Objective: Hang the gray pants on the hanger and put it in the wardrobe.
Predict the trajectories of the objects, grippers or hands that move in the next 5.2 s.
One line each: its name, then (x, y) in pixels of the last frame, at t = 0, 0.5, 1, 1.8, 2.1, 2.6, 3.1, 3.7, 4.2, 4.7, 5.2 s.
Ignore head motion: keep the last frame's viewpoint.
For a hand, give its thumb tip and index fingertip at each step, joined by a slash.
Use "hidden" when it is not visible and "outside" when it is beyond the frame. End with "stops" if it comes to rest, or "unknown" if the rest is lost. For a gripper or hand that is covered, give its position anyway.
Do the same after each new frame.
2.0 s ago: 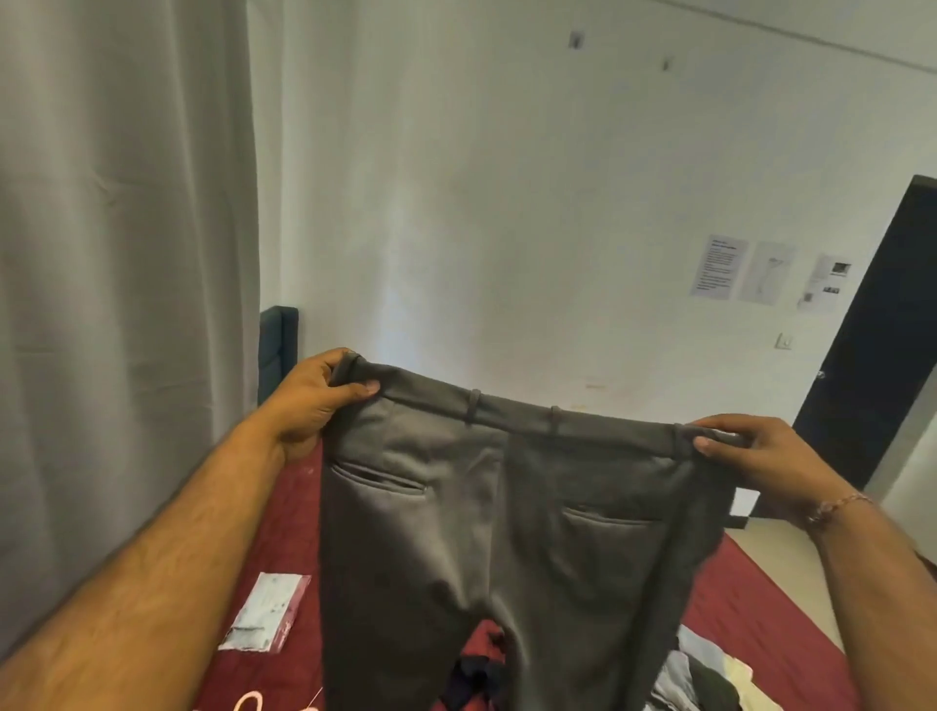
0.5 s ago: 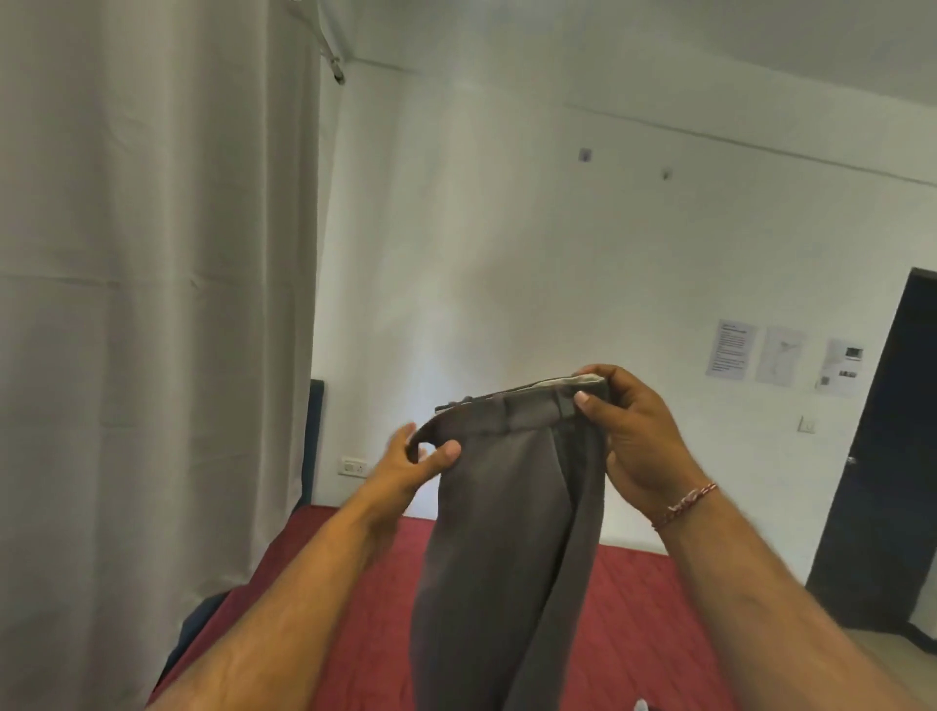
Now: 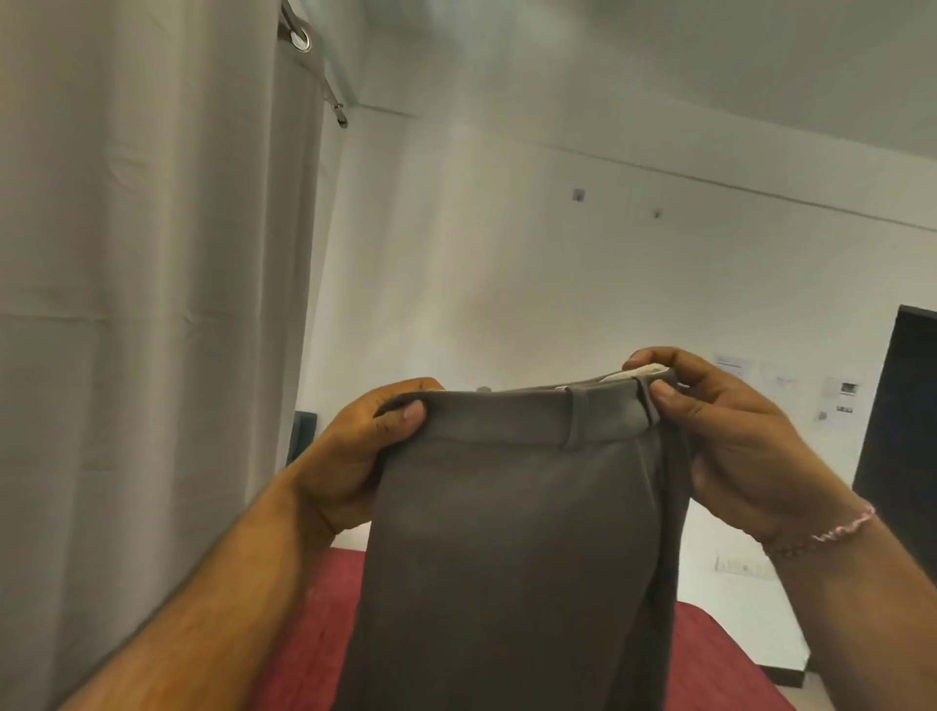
gray pants: (520, 557) (496, 592) (515, 430) outside outside stops
left hand: (446, 408)/(453, 424) (467, 459)/(460, 452) (484, 339)/(495, 328) outside outside outside outside outside outside outside outside
right hand: (655, 388)/(627, 369) (569, 487)/(568, 476) (602, 376)/(606, 356) outside outside outside outside outside outside outside outside

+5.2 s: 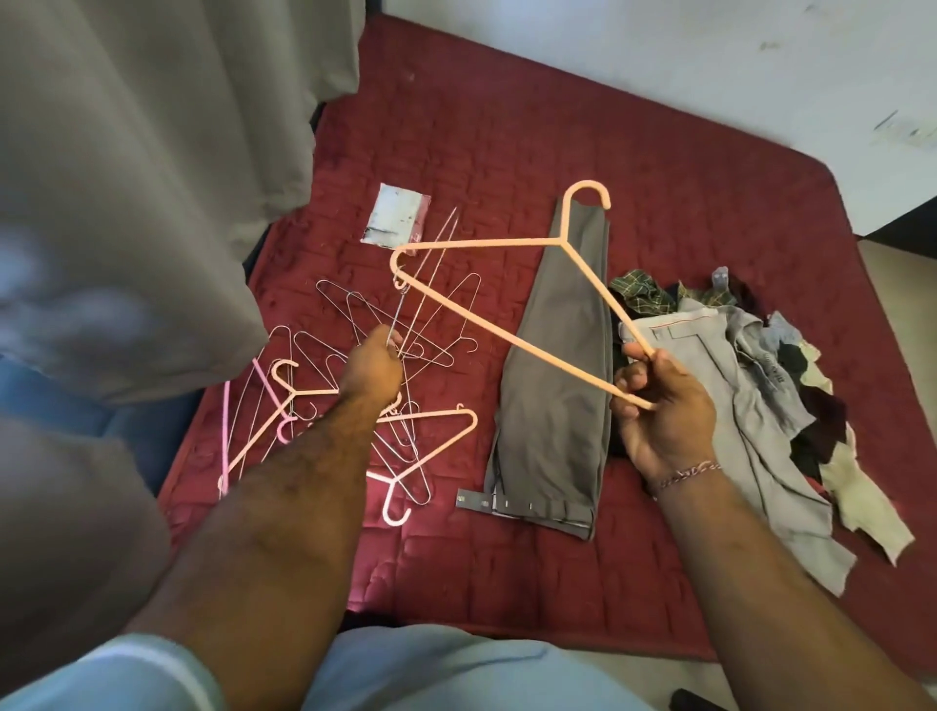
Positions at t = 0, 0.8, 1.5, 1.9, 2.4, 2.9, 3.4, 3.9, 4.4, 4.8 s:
gray pants: (556, 381) (556, 381) (556, 381) (556, 381) (556, 381) (568, 388) (565, 397) (578, 409) (578, 414) (597, 424)
peach plastic hanger: (534, 293) (516, 307) (566, 282) (542, 417) (575, 507) (554, 510) (546, 501) (563, 425) (568, 363) (620, 345)
thin wire hanger: (425, 286) (425, 322) (384, 276) (372, 338) stops
left hand: (384, 347)/(399, 348) (391, 370)/(414, 371) (393, 345)/(336, 311) (458, 439)/(457, 356) (497, 536)/(493, 492) (478, 535)/(483, 504) (480, 527)/(480, 494) (495, 443)/(503, 411) (501, 387)/(506, 363) (540, 367)/(547, 347)
right hand: (653, 352)/(622, 350) (623, 355)/(592, 355) (628, 349)/(605, 345) (634, 444)/(614, 449) (636, 538)/(638, 533) (575, 504)/(591, 528) (559, 503)/(582, 512) (588, 520)/(607, 518) (580, 604)/(593, 589) (666, 500)/(715, 493)

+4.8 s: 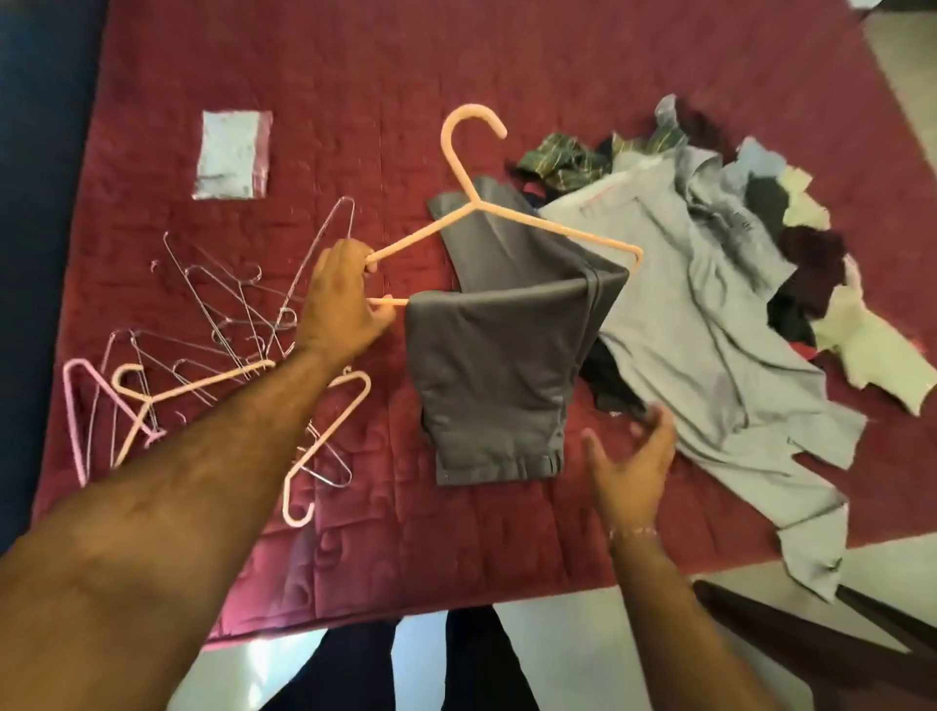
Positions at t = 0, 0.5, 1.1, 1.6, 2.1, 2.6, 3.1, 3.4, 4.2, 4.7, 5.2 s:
gray pants: (501, 352) (534, 194) (529, 170) (490, 148) (486, 193) (477, 178) (478, 157) (516, 142) hidden hidden hidden
peach plastic hanger: (480, 246) outside outside outside outside outside outside hidden hidden hidden hidden
left hand: (378, 306)/(371, 277) (308, 50)/outside outside outside outside outside unknown
right hand: (578, 435)/(646, 408) outside outside outside outside outside outside outside unknown

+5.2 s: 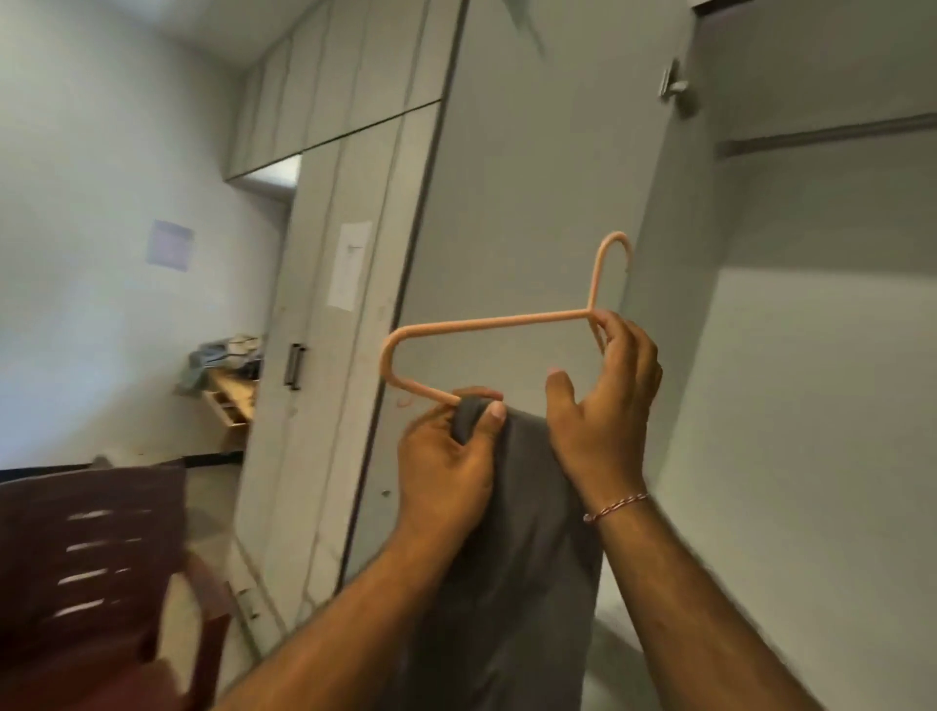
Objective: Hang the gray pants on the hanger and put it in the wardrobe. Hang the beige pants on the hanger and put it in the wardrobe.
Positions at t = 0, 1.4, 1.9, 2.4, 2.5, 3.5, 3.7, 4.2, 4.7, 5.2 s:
gray pants: (505, 564) outside outside outside outside hidden hidden hidden hidden hidden
peach plastic hanger: (527, 352) outside outside outside outside hidden hidden hidden hidden hidden
left hand: (492, 404)/(496, 401) outside outside outside outside outside outside unknown
right hand: (556, 369)/(592, 316) outside outside outside outside outside outside unknown

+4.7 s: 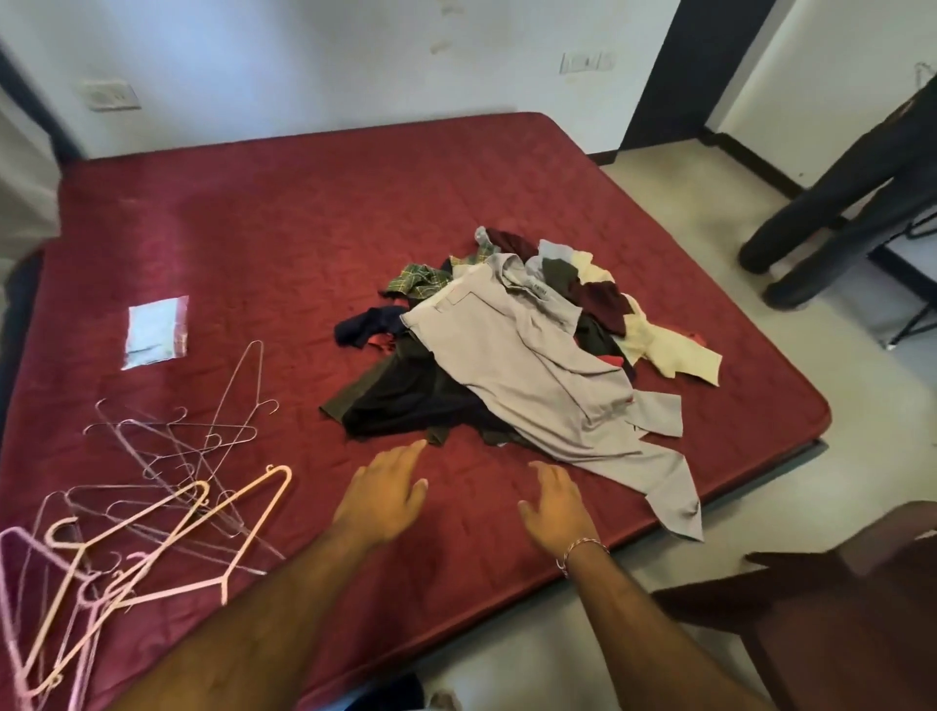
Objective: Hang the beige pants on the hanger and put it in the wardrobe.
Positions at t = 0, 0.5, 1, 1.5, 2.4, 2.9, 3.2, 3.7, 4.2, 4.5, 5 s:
beige pants: (534, 374) (534, 374) (518, 360) (510, 364) (385, 427) (329, 344) (320, 275) (311, 280) (194, 165) (162, 110) (208, 1)
left hand: (426, 480)/(421, 440) (482, 373)/(468, 353) (466, 369)/(455, 358) (450, 389)/(447, 383) (341, 400)/(358, 367) (314, 411)/(324, 417) (262, 287)/(209, 274) (172, 29)/(166, 31) outside outside outside
right hand: (521, 509)/(532, 471) (551, 396)/(559, 379) (526, 380)/(540, 371) (527, 375)/(529, 363) (411, 377)/(390, 413) (326, 285)/(331, 285) (307, 189)/(332, 186) (411, 184)/(426, 219) (345, 182)/(382, 98) (317, 104)/(318, 71) outside

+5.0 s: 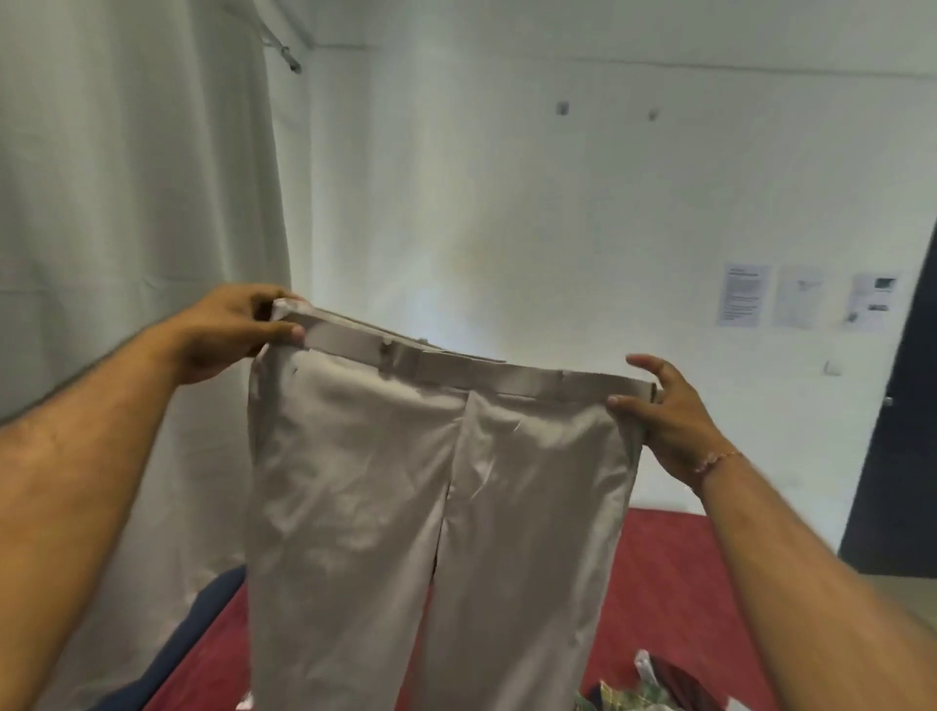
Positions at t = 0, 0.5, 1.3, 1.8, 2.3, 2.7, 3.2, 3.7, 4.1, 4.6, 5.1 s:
beige pants: (447, 513) (500, 480) (485, 434) (473, 398) (481, 395) (468, 397) (478, 461) outside outside stops
left hand: (301, 336)/(312, 318) (351, 320)/(338, 317) (479, 238)/(495, 231) (412, 234)/(415, 223) (422, 266)/(405, 280) (417, 269)/(415, 257) (399, 438)/(414, 420) outside outside outside outside
right hand: (606, 404)/(619, 373) (653, 354)/(656, 350) (519, 255)/(517, 243) (528, 244)/(540, 243) (539, 285)/(548, 289) (526, 279)/(518, 256) (528, 444)/(524, 418) outside outside outside outside

